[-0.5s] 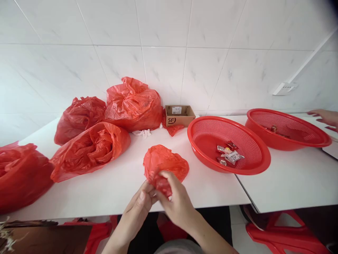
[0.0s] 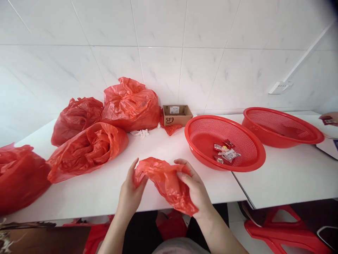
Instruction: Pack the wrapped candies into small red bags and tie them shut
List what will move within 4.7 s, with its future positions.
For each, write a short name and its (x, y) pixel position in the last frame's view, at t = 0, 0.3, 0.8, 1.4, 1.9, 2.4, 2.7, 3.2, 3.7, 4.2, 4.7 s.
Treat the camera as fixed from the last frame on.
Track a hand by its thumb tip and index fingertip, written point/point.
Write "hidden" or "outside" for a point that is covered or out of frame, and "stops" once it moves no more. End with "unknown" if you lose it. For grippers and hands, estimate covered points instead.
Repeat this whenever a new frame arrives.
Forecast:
small red plastic bag: (167, 182) (163, 175) (153, 210) (164, 189) (157, 185) (160, 187) (165, 185) (163, 184) (162, 184) (163, 183) (165, 182)
red plastic colander basket: (224, 143) (224, 143) (224, 143) (224, 143) (224, 143) (222, 143) (214, 142) stops
bunch of red and white wrapped candies: (218, 152) (218, 152) (218, 152) (218, 152) (218, 152) (218, 152) (218, 152) (218, 152) (204, 155) (200, 140) (166, 180)
left hand: (149, 176)/(138, 160) (129, 180)/(131, 179) (138, 184)/(139, 171) (150, 193)/(152, 179) (125, 183)/(130, 167) (131, 181)/(128, 170) (138, 182)/(134, 166) (135, 181)/(135, 169) (135, 182)/(135, 170) (137, 181)/(136, 169) (141, 182)/(138, 167)
right hand: (178, 170)/(176, 164) (195, 160)/(199, 148) (162, 200)/(153, 194) (176, 184)/(167, 171) (178, 196)/(167, 177) (203, 161)/(201, 153) (194, 145)/(191, 136) (211, 155)/(208, 155) (207, 165)/(203, 153) (197, 141)/(193, 141) (179, 164)/(173, 159)

